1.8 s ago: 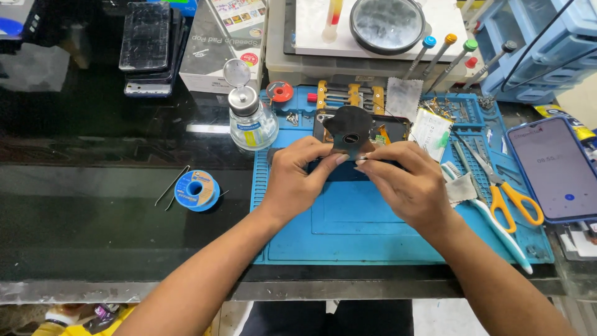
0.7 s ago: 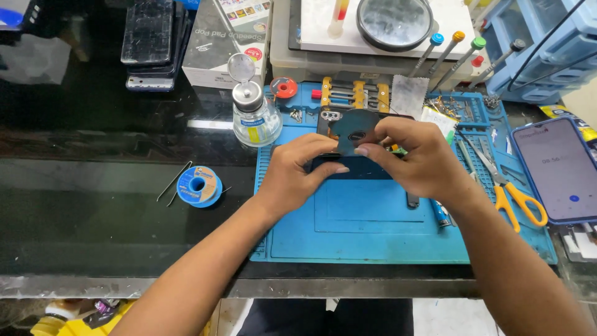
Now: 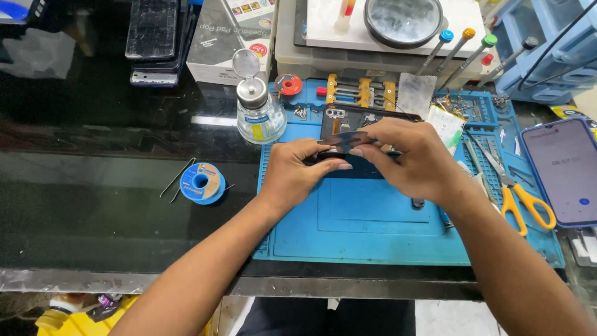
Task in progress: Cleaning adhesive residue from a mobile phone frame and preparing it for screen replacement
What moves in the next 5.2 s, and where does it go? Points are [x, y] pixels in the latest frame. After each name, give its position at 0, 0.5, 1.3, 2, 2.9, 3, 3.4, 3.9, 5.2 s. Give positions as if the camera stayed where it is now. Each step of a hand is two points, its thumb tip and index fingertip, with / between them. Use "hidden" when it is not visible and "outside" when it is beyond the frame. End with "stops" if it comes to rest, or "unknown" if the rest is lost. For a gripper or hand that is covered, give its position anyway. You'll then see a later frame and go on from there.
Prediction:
thin curved metal pry tool: [349, 140] [347, 145] [336, 140] [354, 127] [369, 197] [369, 196] [369, 196] [367, 196] [378, 201]
right hand: [361, 149]/[357, 145] [358, 147]/[345, 139] [355, 146]/[345, 140] [363, 143]/[360, 135] [375, 169]/[372, 173] [374, 168]/[372, 172] [372, 169]/[371, 172] [374, 164]/[368, 171] [368, 182]/[366, 175]

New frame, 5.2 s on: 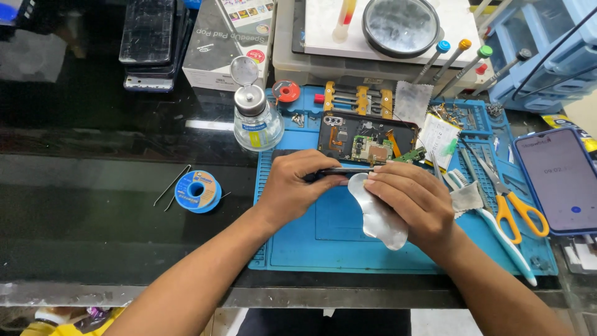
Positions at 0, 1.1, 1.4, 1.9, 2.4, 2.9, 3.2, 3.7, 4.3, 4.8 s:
thin curved metal pry tool: [378, 212] [374, 215] [373, 214] [373, 213] [373, 217] [373, 215] [370, 214] [364, 219] [362, 216] [358, 215]
right hand: [367, 192]/[365, 185] [364, 195]/[362, 189] [365, 196]/[362, 189] [366, 193]/[361, 187] [365, 197]/[361, 192] [364, 195]/[360, 190] [362, 194]/[358, 189] [357, 191]/[358, 190] [356, 182]/[355, 190] [361, 181]/[355, 181]

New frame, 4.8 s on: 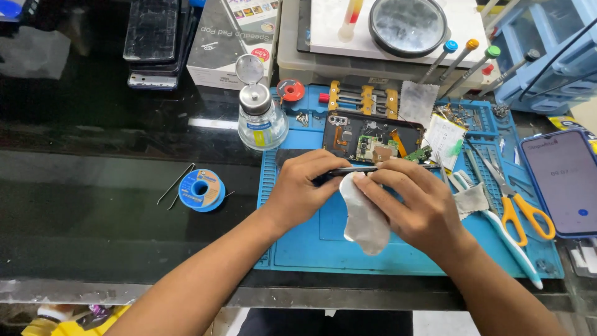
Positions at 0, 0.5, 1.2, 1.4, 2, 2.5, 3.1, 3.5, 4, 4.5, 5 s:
thin curved metal pry tool: [365, 216] [366, 214] [377, 169] [378, 165] [369, 205] [379, 182] [376, 145] [373, 144] stops
black phone screen assembly: [368, 169] [372, 171] [364, 177] [366, 177] [360, 165] [347, 172] [368, 176] stops
left hand: [345, 172]/[354, 162] [346, 174]/[355, 166] [355, 174]/[356, 161] [356, 175]/[355, 162] [352, 171]/[355, 160] [353, 174]/[357, 150] [357, 164]/[360, 159] [356, 166]/[360, 159] stops
right hand: [368, 181]/[361, 181] [366, 186]/[363, 183] [372, 161]/[359, 158] [369, 163]/[357, 158] [364, 178]/[363, 174] [372, 168]/[367, 168] [383, 176]/[386, 163] [375, 180]/[384, 170] [374, 181]/[383, 174] [375, 181]/[384, 175] [375, 183]/[387, 179]

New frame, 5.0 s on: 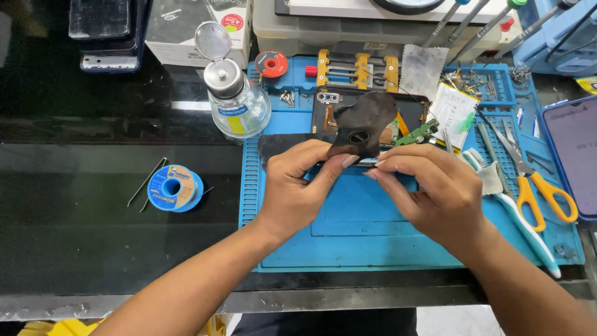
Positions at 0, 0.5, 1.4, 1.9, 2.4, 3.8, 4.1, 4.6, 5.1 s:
thin curved metal pry tool: [362, 126] [362, 128] [363, 124] [360, 127] [360, 127] [366, 145] [366, 148] [369, 146] [369, 144]
black phone screen assembly: [363, 165] [366, 165] [382, 163] [387, 165] [387, 165] [380, 177] stops
black card with gold pattern: [279, 144] [279, 144] [279, 144] [279, 144] [279, 144] [279, 144] [285, 150] [271, 84] [248, 16]
left hand: [348, 159]/[353, 154] [348, 159]/[354, 152] [348, 157]/[353, 155] [350, 160]/[354, 155] [349, 161]/[354, 153] [348, 169]/[354, 164] [346, 167]/[354, 163] [348, 170]/[354, 162] [348, 172]/[355, 161]
right hand: [370, 172]/[384, 168] [370, 176]/[392, 170] [415, 171]/[435, 141] [507, 151]/[508, 150] [498, 134]/[498, 135] [343, 125]/[334, 111] [293, 155]/[280, 127] [284, 75]/[289, 79] [278, 58]/outside

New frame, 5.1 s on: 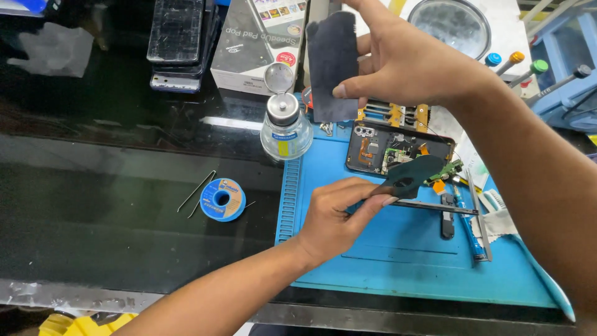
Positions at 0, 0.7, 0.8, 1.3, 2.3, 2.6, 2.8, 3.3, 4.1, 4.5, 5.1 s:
thin curved metal pry tool: [409, 176] [409, 175] [406, 174] [404, 165] [410, 166] [466, 146] [440, 148] [431, 141] [416, 178] [429, 154] [425, 167]
black phone screen assembly: [415, 204] [415, 204] [413, 204] [413, 196] [395, 190] [398, 189] [391, 200] [386, 201] [383, 204] [392, 200] [389, 200]
black card with gold pattern: [332, 68] [348, 57] [354, 48] [511, 107] [432, 247] stops
left hand: [388, 199]/[394, 190] [388, 200]/[393, 190] [387, 199]/[393, 188] [385, 189]/[389, 182] [378, 190]/[375, 160] [380, 177]/[376, 169] [379, 174]/[380, 165] [378, 173]/[378, 167] [376, 175]/[377, 164] [384, 177]/[381, 165] [380, 182]/[379, 169]
right hand: [336, 96]/[328, 8] [354, 80]/[336, 7] [381, 83]/[370, 11] [488, 124]/[481, 129] [398, 179]/[403, 166] [418, 164]/[425, 151] [401, 159]/[403, 148] [391, 155]/[395, 147] [381, 164]/[390, 160] [391, 157]/[390, 147] [387, 159]/[393, 157]

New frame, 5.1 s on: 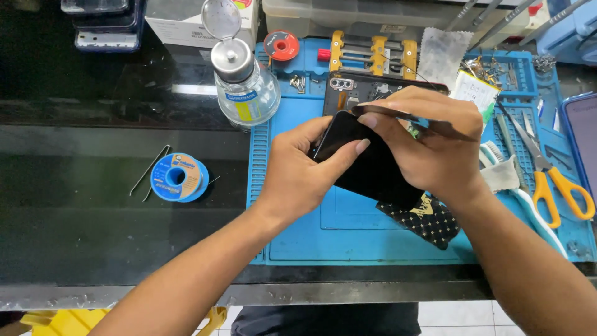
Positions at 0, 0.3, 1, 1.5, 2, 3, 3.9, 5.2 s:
thin curved metal pry tool: [412, 121] [418, 106] [430, 93] [442, 96] [430, 109] [399, 121] [387, 106] [385, 102]
black phone screen assembly: [371, 165] [377, 167] [388, 171] [393, 168] [385, 162] [370, 164] [388, 164] [396, 162]
left hand: [361, 144]/[359, 129] [361, 145]/[357, 128] [370, 151]/[367, 133] [374, 161]/[372, 142] [369, 163]/[363, 152] [342, 147]/[344, 139] [349, 142]/[339, 145] [348, 143]/[334, 149]
right hand: [366, 115]/[373, 112] [368, 114]/[366, 108] [376, 116]/[376, 97] [385, 128]/[384, 89] [376, 140]/[373, 107] [354, 151]/[351, 133] [405, 123]/[398, 83] [440, 244]/[453, 206]

